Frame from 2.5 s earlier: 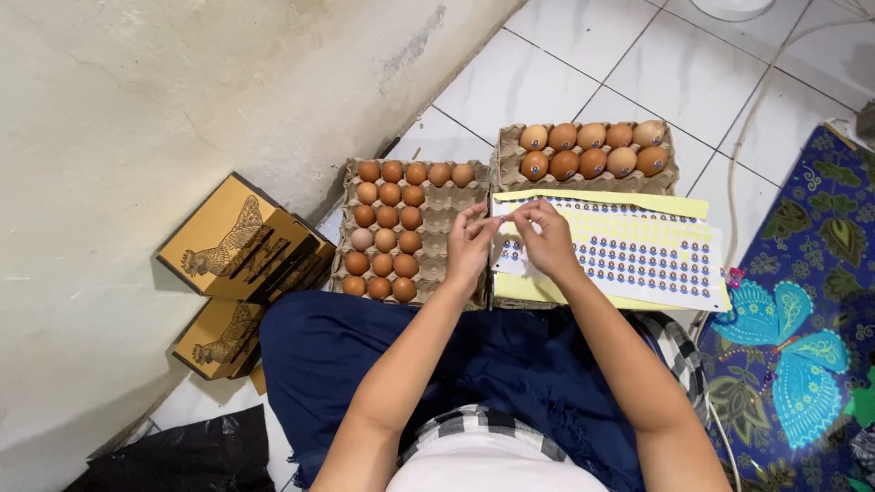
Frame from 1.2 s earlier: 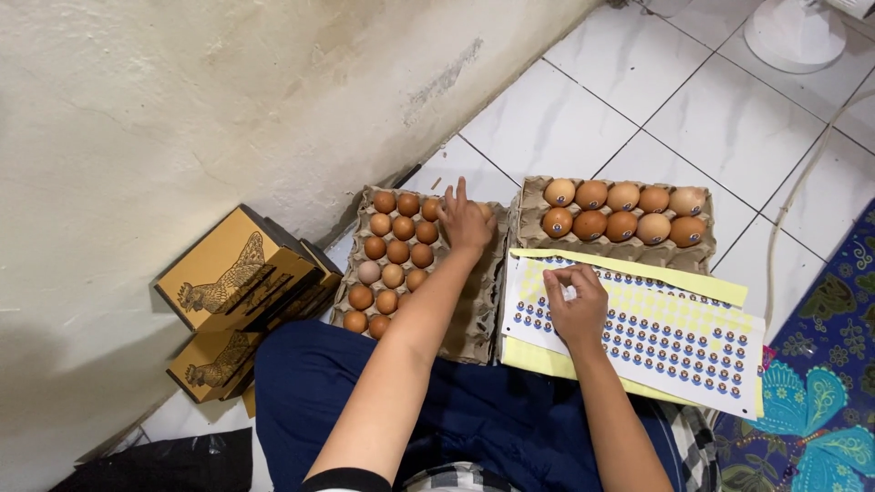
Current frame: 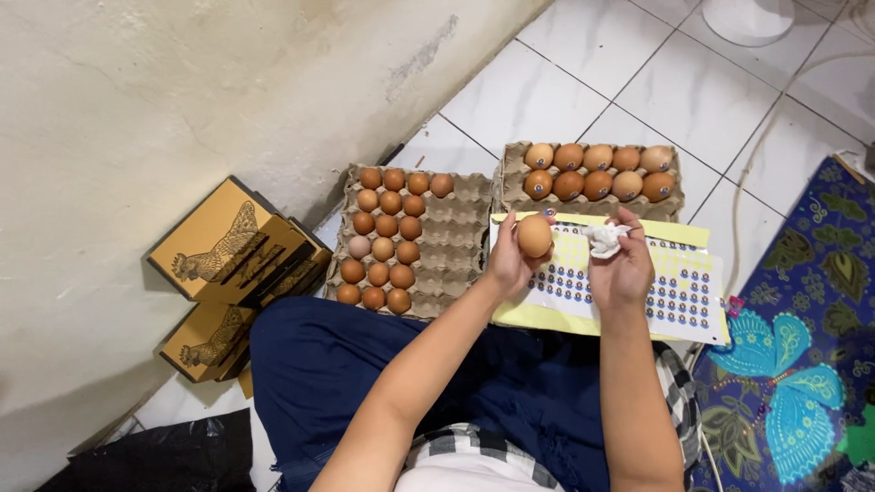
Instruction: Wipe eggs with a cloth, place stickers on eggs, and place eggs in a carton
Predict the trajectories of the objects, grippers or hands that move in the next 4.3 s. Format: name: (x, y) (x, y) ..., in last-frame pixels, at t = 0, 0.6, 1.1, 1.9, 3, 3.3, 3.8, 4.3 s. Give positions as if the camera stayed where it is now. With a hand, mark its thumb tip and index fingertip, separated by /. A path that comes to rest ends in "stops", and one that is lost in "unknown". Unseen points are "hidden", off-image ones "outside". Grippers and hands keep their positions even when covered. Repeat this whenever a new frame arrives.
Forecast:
light brown egg: (535, 236) (546, 254) (535, 252) (543, 252) (536, 255) (538, 253) (540, 251) (542, 248)
crumpled white cloth: (603, 241) (551, 228) (536, 227) (563, 227) (532, 228) (530, 232) (527, 238) (570, 221)
left hand: (512, 213)/(548, 217) (535, 225)/(566, 221) (535, 227)/(548, 230) (533, 228)/(555, 228) (530, 233)/(543, 244) (530, 232)/(549, 235) (529, 229)/(548, 227) (529, 233)/(550, 238)
right hand: (619, 241)/(620, 214) (584, 217)/(560, 217) (545, 228)/(528, 222) (586, 225)/(565, 212) (543, 224)/(525, 219) (517, 247)/(511, 231) (531, 232)/(513, 241) (589, 220)/(565, 211)

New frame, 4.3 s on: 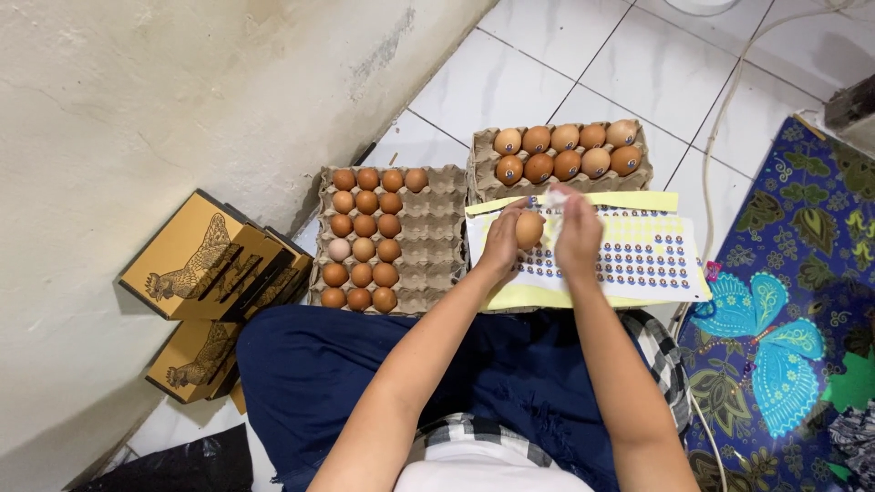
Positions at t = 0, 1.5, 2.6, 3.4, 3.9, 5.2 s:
crumpled white cloth: (554, 200) (554, 230) (568, 212) hidden hidden hidden
small blue sticker: hidden (539, 194) (546, 199) (547, 211) (540, 218) hidden
left hand: (515, 215)/(536, 219) (519, 208)/(545, 222) (525, 205)/(547, 217) (521, 200)/(535, 195) (530, 212)/(538, 201) (532, 218)/(535, 200)
right hand: (572, 196)/(548, 190) (556, 189)/(550, 186) (553, 197)/(553, 202) (551, 209)/(552, 214) (542, 213)/(545, 216) (537, 211)/(542, 206)

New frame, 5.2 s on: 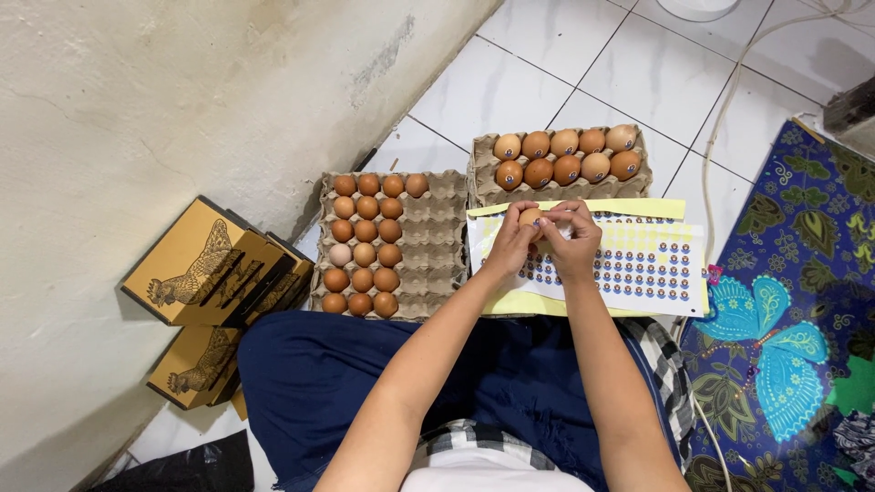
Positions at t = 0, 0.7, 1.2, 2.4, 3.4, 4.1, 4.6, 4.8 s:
crumpled white cloth: hidden hidden (584, 211) (546, 226) (567, 217) (548, 227) (551, 226) (575, 223)
right hand: (539, 218)/(543, 214) (537, 214)/(543, 210) (580, 211)/(595, 194) (538, 212)/(538, 213) (561, 204)/(557, 205) (536, 214)/(540, 216) (543, 212)/(542, 215) (566, 205)/(562, 212)

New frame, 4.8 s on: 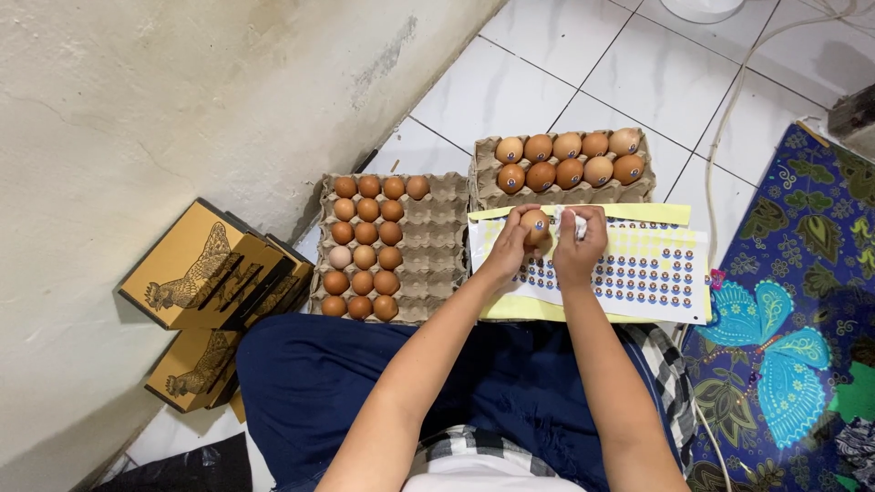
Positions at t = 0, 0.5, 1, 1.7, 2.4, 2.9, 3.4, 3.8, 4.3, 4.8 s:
crumpled white cloth: (578, 225) (576, 226) (574, 226) (547, 233) (569, 228) (556, 231) (547, 234) (560, 228) (549, 232) (557, 228)
right hand: (569, 207)/(565, 214) (564, 206)/(564, 213) (565, 207)/(563, 213) (535, 217)/(539, 224) (561, 211)/(556, 220) (548, 212)/(549, 220) (528, 223)/(538, 228) (548, 216)/(553, 223) (532, 219)/(541, 225) (542, 213)/(548, 220)

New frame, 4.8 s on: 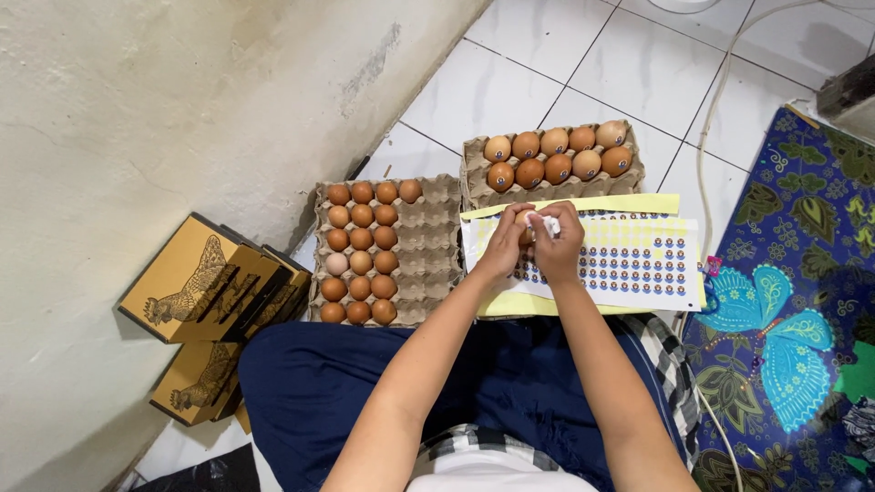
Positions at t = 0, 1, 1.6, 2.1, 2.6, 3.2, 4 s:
crumpled white cloth: (547, 224) (561, 219) (566, 222) (555, 225) (546, 230) (561, 222) (561, 221)
right hand: (532, 210)/(538, 217) (543, 205)/(551, 212) (547, 206)/(561, 210) (541, 213)/(543, 215) (528, 218)/(535, 222) (543, 210)/(547, 209) (539, 210)/(545, 209)

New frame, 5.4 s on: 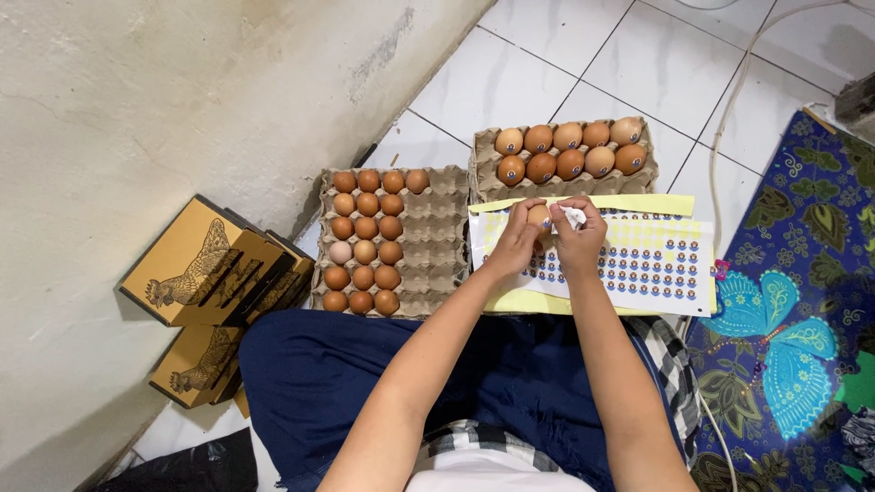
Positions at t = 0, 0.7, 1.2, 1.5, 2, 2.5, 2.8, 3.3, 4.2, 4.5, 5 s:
light brown egg: (539, 217) (538, 217) (534, 215) (533, 218) (536, 213) (562, 203) (636, 168) (640, 181) stops
crumpled white cloth: (571, 216) (571, 218) (566, 222) (580, 214) (574, 216) (596, 205) hidden hidden (616, 236) (592, 253) (581, 250)
small blue sticker: hidden hidden hidden (535, 217) (541, 216) hidden hidden hidden (644, 189) stops
left hand: (534, 225)/(546, 203) (534, 226)/(545, 202) (534, 226)/(546, 201) (528, 216)/(538, 199) (552, 228)/(544, 194) (563, 238)/(552, 191) (563, 237)/(560, 207) (567, 263)/(568, 235) (523, 232)/(518, 216) (564, 281)/(555, 221) (478, 204)/(468, 218)
right hand: (551, 205)/(557, 207) (550, 204)/(556, 209) (538, 209)/(549, 213) (560, 198)/(566, 198) (543, 206)/(551, 206) (558, 205)/(577, 196) (640, 166)/(651, 163) (631, 193)/(653, 181) (595, 241)/(593, 221) (568, 274)/(576, 240) (560, 257)/(567, 235)

